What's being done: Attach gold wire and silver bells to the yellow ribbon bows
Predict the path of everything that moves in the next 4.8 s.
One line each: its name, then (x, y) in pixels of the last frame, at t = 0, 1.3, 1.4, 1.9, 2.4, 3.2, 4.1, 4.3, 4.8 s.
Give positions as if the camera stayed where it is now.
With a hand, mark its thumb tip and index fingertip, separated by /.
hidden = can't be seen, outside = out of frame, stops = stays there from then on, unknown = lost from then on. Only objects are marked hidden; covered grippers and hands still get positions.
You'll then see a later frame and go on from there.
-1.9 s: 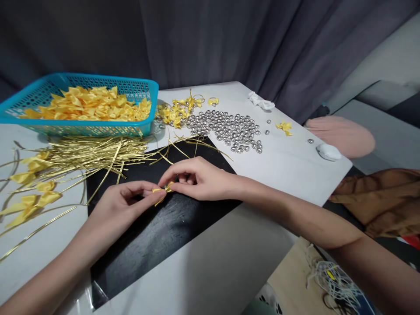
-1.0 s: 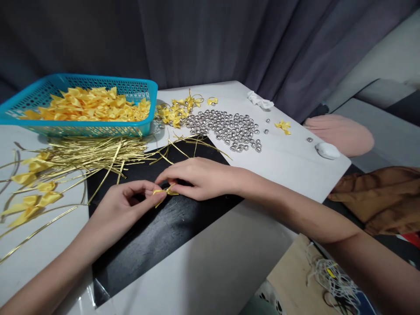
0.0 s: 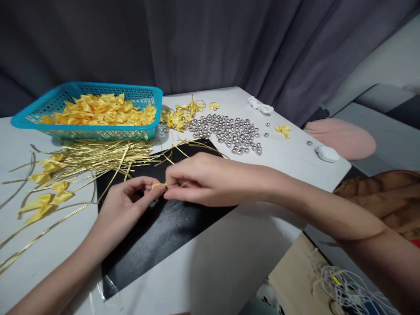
yellow ribbon bow with gold loop and bell: (161, 186) (126, 155) (127, 154) (153, 173) (162, 181) (164, 181) (164, 182) (166, 183) (164, 186)
sewing needle with thread: hidden hidden hidden (163, 179) (173, 182) (175, 185) (175, 186) (176, 185) (172, 190)
left hand: (169, 187)/(165, 189) (120, 154)/(120, 158) (124, 156)/(125, 161) (151, 177)/(150, 176) (159, 186)/(158, 188) (158, 186)/(160, 187) (159, 186)/(160, 188) (161, 189)/(160, 188) (161, 188)/(153, 197)
right hand: (165, 196)/(181, 198) (254, 235)/(244, 241) (252, 228)/(237, 242) (170, 178)/(162, 180) (184, 187)/(178, 196) (185, 194)/(188, 207) (187, 193)/(190, 206) (187, 192)/(189, 204) (184, 196)/(173, 200)

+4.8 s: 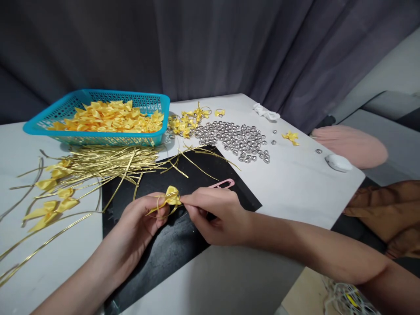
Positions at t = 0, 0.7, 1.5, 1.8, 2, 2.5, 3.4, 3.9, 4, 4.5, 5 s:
left hand: (169, 198)/(161, 208) (172, 204)/(159, 220) (178, 200)/(170, 214) (176, 199)/(169, 213) (176, 201)/(169, 211) (172, 196)/(166, 208) (168, 196)/(155, 210) (162, 197)/(149, 204) (163, 199)/(152, 205) (166, 199)/(154, 205) (166, 203)/(156, 207)
right hand: (193, 208)/(181, 212) (194, 206)/(181, 211) (187, 204)/(178, 210) (180, 209)/(177, 210) (181, 208)/(178, 209) (182, 202)/(179, 207) (189, 205)/(182, 214) (194, 202)/(186, 210) (194, 203)/(186, 211) (194, 206)/(186, 214) (195, 207)/(187, 215)

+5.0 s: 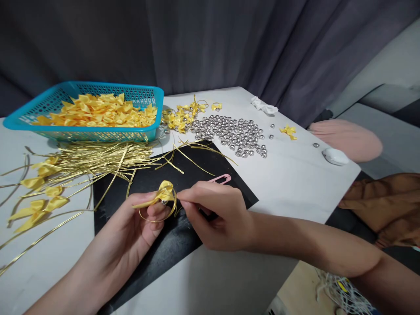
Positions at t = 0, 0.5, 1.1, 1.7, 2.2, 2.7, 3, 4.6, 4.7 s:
sewing needle with thread: (177, 198) (177, 197) (175, 199) hidden hidden (211, 154) (237, 148) hidden (192, 168)
left hand: (159, 200)/(147, 204) (162, 199)/(146, 204) (165, 201)/(150, 210) (164, 199)/(159, 207) (169, 202)/(163, 204) (168, 196)/(163, 199) (164, 190)/(159, 193) (164, 189)/(160, 193) (161, 188)/(158, 191)
right hand: (188, 203)/(180, 212) (189, 202)/(179, 209) (188, 207)/(175, 211) (176, 202)/(174, 202) (170, 198)/(169, 202) (204, 153)/(200, 165) (235, 135)/(226, 168) (266, 119)/(251, 141) (195, 168)/(195, 176)

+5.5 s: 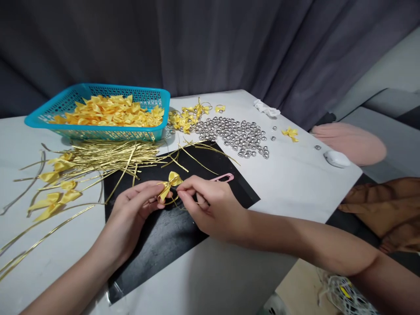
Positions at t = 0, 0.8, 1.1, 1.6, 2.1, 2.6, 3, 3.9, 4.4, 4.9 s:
yellow ribbon bow with gold loop and bell: (171, 184) (180, 189) (180, 187) (179, 188) (176, 186) (177, 187) (177, 188) (178, 188) (178, 192) (175, 191)
sewing needle with thread: (176, 189) (182, 186) (184, 185) (197, 172) (185, 185) (187, 185) (187, 189) (186, 191) (186, 196) (187, 194)
left hand: (168, 187)/(168, 187) (183, 194)/(181, 193) (182, 194)/(177, 192) (182, 197)/(178, 194) (180, 196)/(177, 190) (179, 194)/(175, 192) (181, 194)/(177, 193) (181, 197)/(175, 195) (174, 204)/(175, 195) (168, 201)/(173, 194)
right hand: (182, 193)/(180, 198) (184, 192)/(180, 195) (188, 185)/(186, 190) (200, 177)/(196, 182) (191, 186)/(186, 192) (194, 186)/(191, 193) (197, 191)/(192, 199) (196, 192)/(193, 201) (197, 203)/(189, 209) (195, 197)/(189, 205)

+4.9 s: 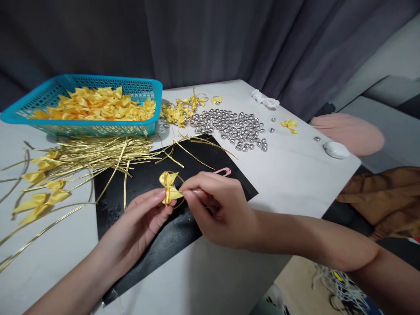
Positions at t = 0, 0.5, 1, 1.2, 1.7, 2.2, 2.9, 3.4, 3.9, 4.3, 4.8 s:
yellow ribbon bow with gold loop and bell: (169, 188) (165, 188) (166, 193) (166, 193) (166, 194) (166, 195) (167, 194) (167, 194) (167, 198) (167, 199) (167, 196)
sewing needle with thread: (180, 192) (177, 191) (175, 195) (176, 196) (176, 198) (176, 199) (175, 199) hidden hidden hidden hidden
left hand: (163, 198)/(167, 191) (160, 197)/(163, 190) (166, 201)/(163, 196) (163, 202)/(161, 196) (163, 202)/(162, 196) (156, 203)/(158, 199) (162, 204)/(161, 197) (164, 203)/(162, 197) (172, 212)/(164, 206) (172, 209)/(160, 217) (170, 210)/(164, 207)
right hand: (189, 194)/(182, 202) (188, 194)/(182, 203) (186, 200)/(181, 211) (188, 200)/(182, 211) (186, 201)/(181, 211) (186, 202)/(179, 208) (186, 203)/(179, 212) (190, 204)/(181, 212) (187, 211)/(175, 220) (188, 212)/(176, 217) (186, 205)/(173, 207)

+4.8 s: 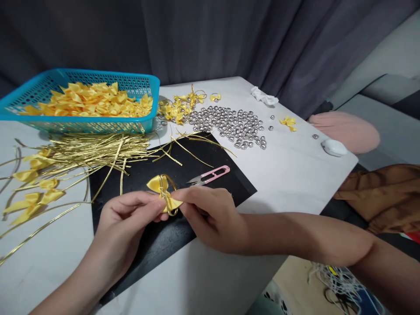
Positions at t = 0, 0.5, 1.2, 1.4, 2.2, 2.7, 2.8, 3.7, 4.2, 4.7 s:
yellow ribbon bow with gold loop and bell: (165, 194) (163, 195) (164, 197) (164, 197) (164, 200) (165, 201) (165, 202) (163, 207) (164, 205) (166, 200)
left hand: (168, 208)/(161, 205) (168, 202)/(160, 206) (166, 205)/(162, 207) (166, 206)/(160, 205) (164, 212)/(161, 197) (171, 213)/(166, 201) (171, 213)/(165, 203) (168, 216)/(159, 216) stops
right hand: (184, 203)/(171, 205) (185, 204)/(171, 205) (186, 208)/(178, 215) (185, 207)/(180, 216) (182, 214)/(178, 221) (186, 213)/(180, 223) (187, 216)/(182, 224) (181, 219)/(180, 226) (184, 215)/(183, 229) (184, 211)/(179, 220)

